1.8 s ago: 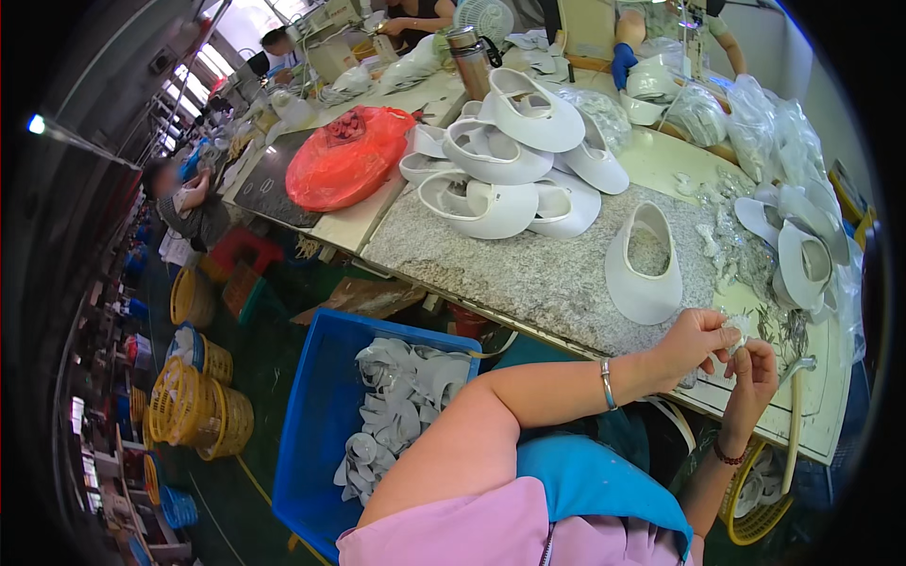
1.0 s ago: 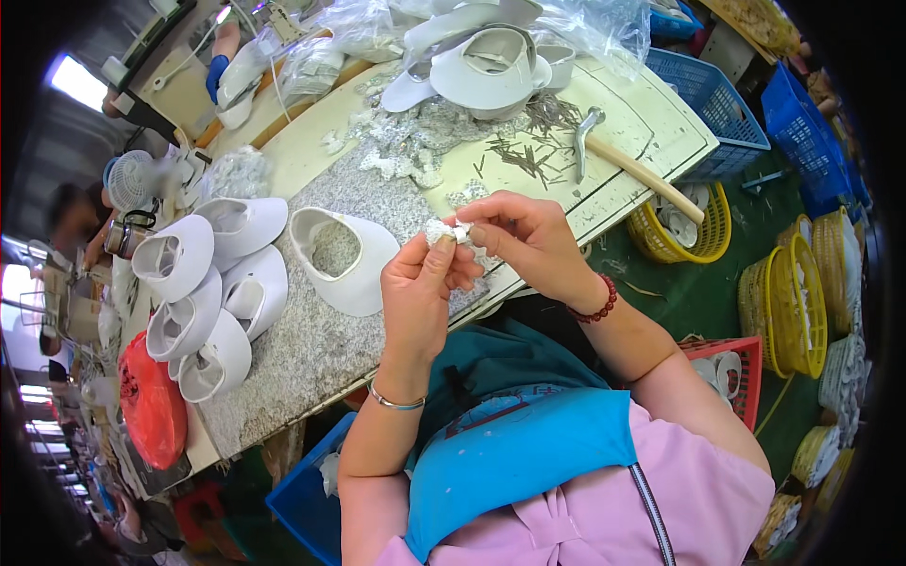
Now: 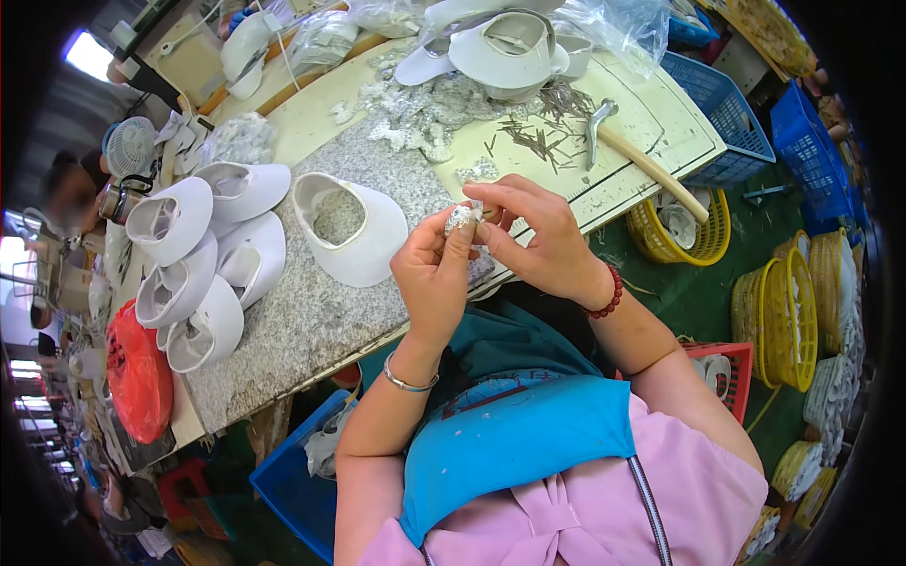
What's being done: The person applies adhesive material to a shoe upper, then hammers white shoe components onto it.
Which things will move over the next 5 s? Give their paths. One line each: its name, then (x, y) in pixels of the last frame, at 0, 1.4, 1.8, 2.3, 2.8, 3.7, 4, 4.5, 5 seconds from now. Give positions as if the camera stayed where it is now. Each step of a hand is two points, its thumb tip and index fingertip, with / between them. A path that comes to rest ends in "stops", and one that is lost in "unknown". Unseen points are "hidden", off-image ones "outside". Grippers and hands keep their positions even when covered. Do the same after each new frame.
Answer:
white shoe upper: (350, 228) (351, 245) (373, 249) (408, 245) (410, 225) (402, 230) (405, 235) (413, 234) (416, 227)
small white beaded ornament: (463, 216) (462, 259) (467, 263) (454, 281) (441, 253) (422, 256) (429, 265) (439, 266) (441, 245)
left hand: (466, 221)/(466, 206) (390, 282)/(368, 241) (412, 292)/(389, 240) (395, 262)/(397, 232) (377, 232)/(390, 217) (393, 274)/(406, 237) (410, 273)/(405, 245) (412, 269)/(410, 252) (419, 260)/(413, 244)
right hand: (485, 229)/(469, 192) (480, 252)/(471, 246) (484, 259)/(474, 250) (475, 275)/(467, 268) (452, 273)/(453, 269) (425, 261)/(403, 204) (429, 252)/(414, 199) (433, 251)/(426, 224) (436, 265)/(434, 235)

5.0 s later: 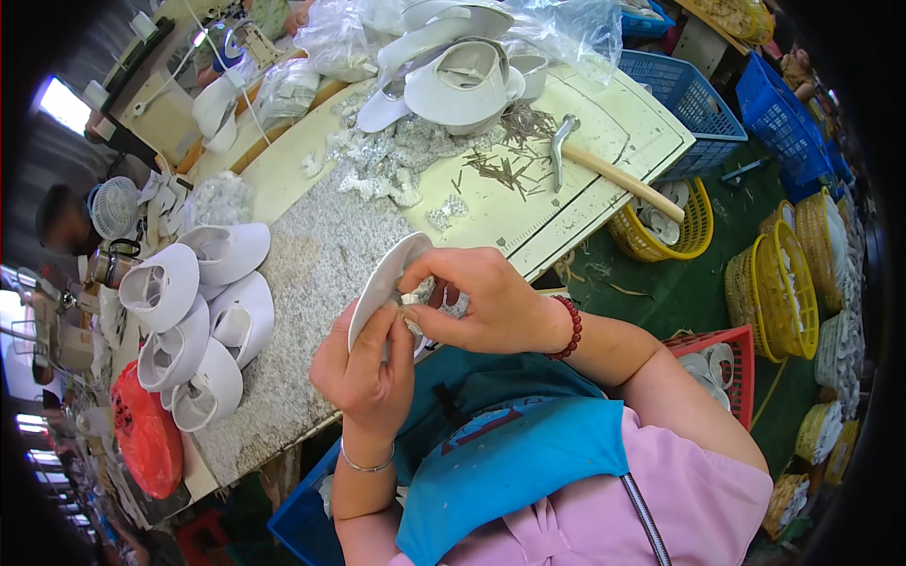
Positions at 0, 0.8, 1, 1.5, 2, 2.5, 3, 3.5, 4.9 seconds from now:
white shoe upper: (389, 286) (391, 300) (384, 289) (385, 302) (397, 284) (387, 287) (404, 290) (409, 290) (429, 304)
small white beaded ornament: (416, 299) (414, 318) (411, 311) (415, 295) (419, 294) (397, 301) (411, 305) (414, 301) (435, 319)
left hand: (398, 315)/(389, 302) (384, 332)/(383, 318) (384, 327)/(374, 305) (385, 322)/(376, 307) (395, 332)/(386, 301) (384, 336)/(367, 296) (410, 319)/(390, 292) (410, 320)/(398, 292) (423, 321)/(413, 287)
right hand: (414, 318)/(409, 289) (402, 327)/(399, 301) (410, 311)/(403, 294) (408, 299)/(403, 282) (406, 291)/(399, 276) (419, 307)/(388, 283) (429, 294)/(421, 294) (435, 296)/(432, 298) (453, 297)/(444, 298)

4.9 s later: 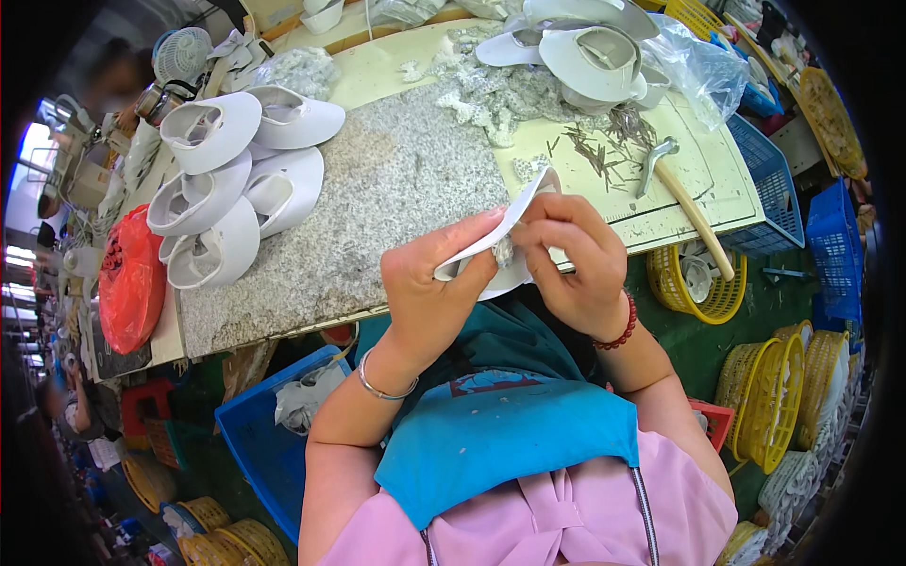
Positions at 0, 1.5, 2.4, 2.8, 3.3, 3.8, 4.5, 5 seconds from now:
white shoe upper: (503, 233) (511, 242) (501, 241) (498, 242) (494, 242) (501, 250) (510, 250) (497, 244)
small white beaded ornament: (503, 250) (512, 251) (494, 260) (491, 262) (486, 266) (496, 273) (495, 259) (495, 248)
left hand: (488, 249)/(494, 211) (495, 253)/(496, 222) (480, 256)/(479, 231) (478, 259)/(477, 230) (472, 264)/(476, 236) (477, 267)/(493, 225) (497, 270)/(504, 230) (476, 250)/(482, 222)
right hand: (526, 238)/(523, 232) (531, 248)/(526, 241) (514, 268)/(519, 258) (508, 260)/(511, 252) (509, 268)/(514, 262) (518, 260)/(520, 254) (534, 242)/(549, 225) (523, 247)/(517, 224)

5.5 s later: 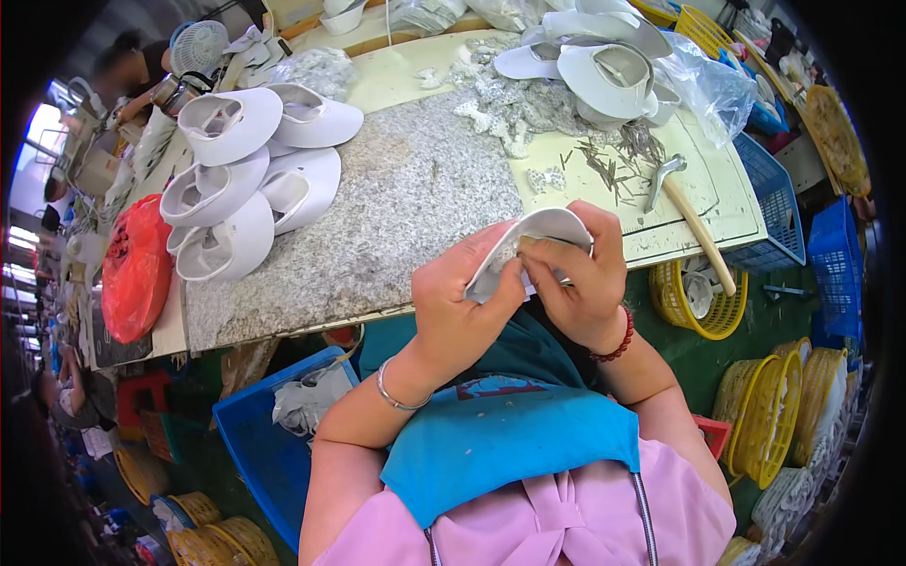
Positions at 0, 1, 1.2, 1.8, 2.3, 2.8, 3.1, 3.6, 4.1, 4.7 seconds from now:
white shoe upper: (524, 246) (452, 237) (447, 234) (446, 232) (447, 233) (447, 232) (445, 234) (441, 232) (430, 233) (428, 233)
left hand: (517, 268)/(512, 227) (447, 305)/(461, 267) (441, 288)/(450, 261) (440, 281)/(448, 264) (442, 285)/(453, 264) (441, 288)/(453, 265) (439, 286)/(450, 262) (441, 272)/(447, 255) (427, 266)/(432, 256) (421, 268)/(427, 259)
right hand: (531, 255)/(531, 236) (507, 279)/(487, 255) (494, 278)/(488, 261) (464, 257)/(476, 252) (481, 256)/(468, 245) (481, 261)/(470, 246) (482, 262)/(473, 243) (471, 260)/(472, 250) (452, 266)/(455, 258) (446, 272)/(447, 260)

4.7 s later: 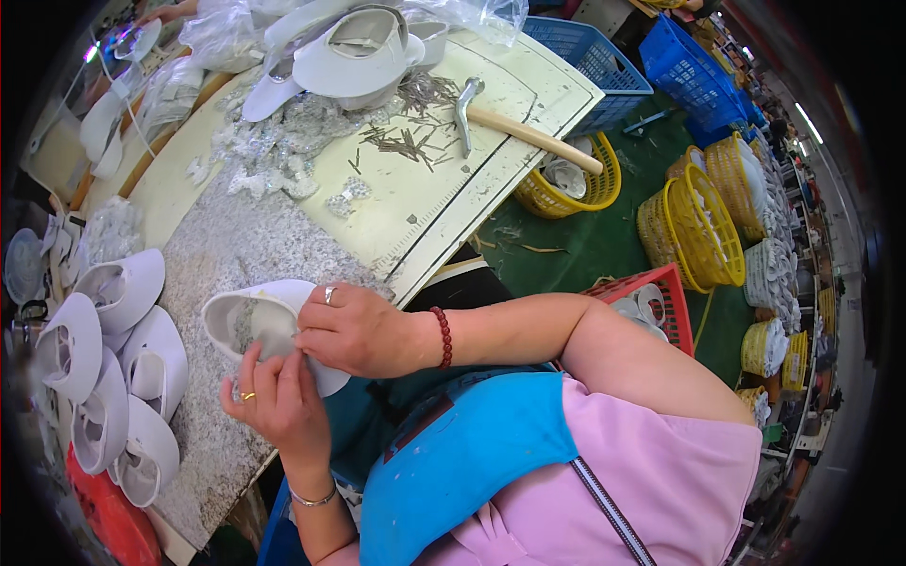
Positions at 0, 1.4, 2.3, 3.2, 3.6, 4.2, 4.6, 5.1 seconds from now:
hammer with wooden handle: (520, 133) (530, 131) (417, 271) (355, 291) (365, 292) (357, 287) (343, 291) (363, 296)
left hand: (295, 362)/(292, 352) (286, 359)/(284, 346) (307, 345)/(303, 333) (312, 346)/(303, 338) (309, 343)/(300, 334) (314, 343)/(305, 332) stops
right hand: (316, 350)/(308, 340) (457, 136)/(461, 110) (395, 230)/(386, 256) (345, 268)/(355, 285) (353, 299)/(344, 283) (353, 284)/(345, 268) (346, 290)/(343, 265) (358, 302)/(352, 287)

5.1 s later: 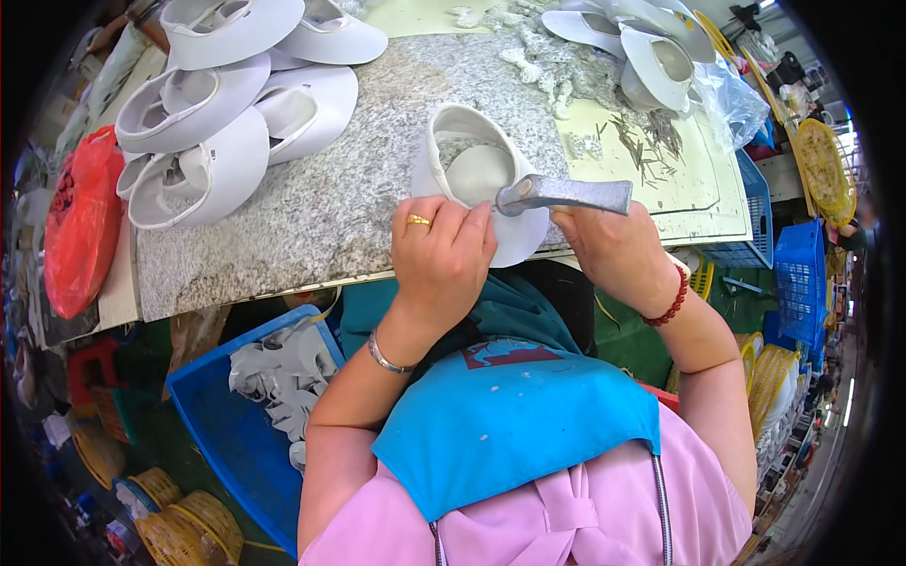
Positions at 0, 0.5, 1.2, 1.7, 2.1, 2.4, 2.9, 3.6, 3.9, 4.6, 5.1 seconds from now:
white shoe upper: (480, 181) (488, 182) (494, 182) (494, 181) (496, 182) (496, 189) (489, 167) outside outside outside outside
hammer with wooden handle: (597, 221) (603, 237) (607, 236) (610, 240) (613, 239) (624, 229) (604, 218) (697, 222) (703, 227) (718, 222) (718, 222)
white shoe upper: (654, 16) (654, 16) (654, 16) (654, 16) (654, 16) (654, 16) (654, 16) (654, 16) (654, 16) (665, 24) outside
left hand: (483, 223)/(487, 209) (479, 238)/(493, 214) (486, 243)/(495, 210) (485, 239)/(496, 211) (482, 233)/(494, 209) (482, 233)/(486, 222) (473, 221)/(470, 218) (411, 52)/(424, 19) outside (655, 15)/outside outside
right hand: (554, 221)/(558, 208) (555, 229)/(556, 208) (555, 228)/(556, 202) (554, 231)/(559, 206) (562, 221)/(560, 203) (566, 215)/(562, 196) (555, 213)/(541, 193) (676, 203)/(676, 186) (677, 199)/(688, 188) (646, 47)/(657, 27) (661, 54)/(669, 36)

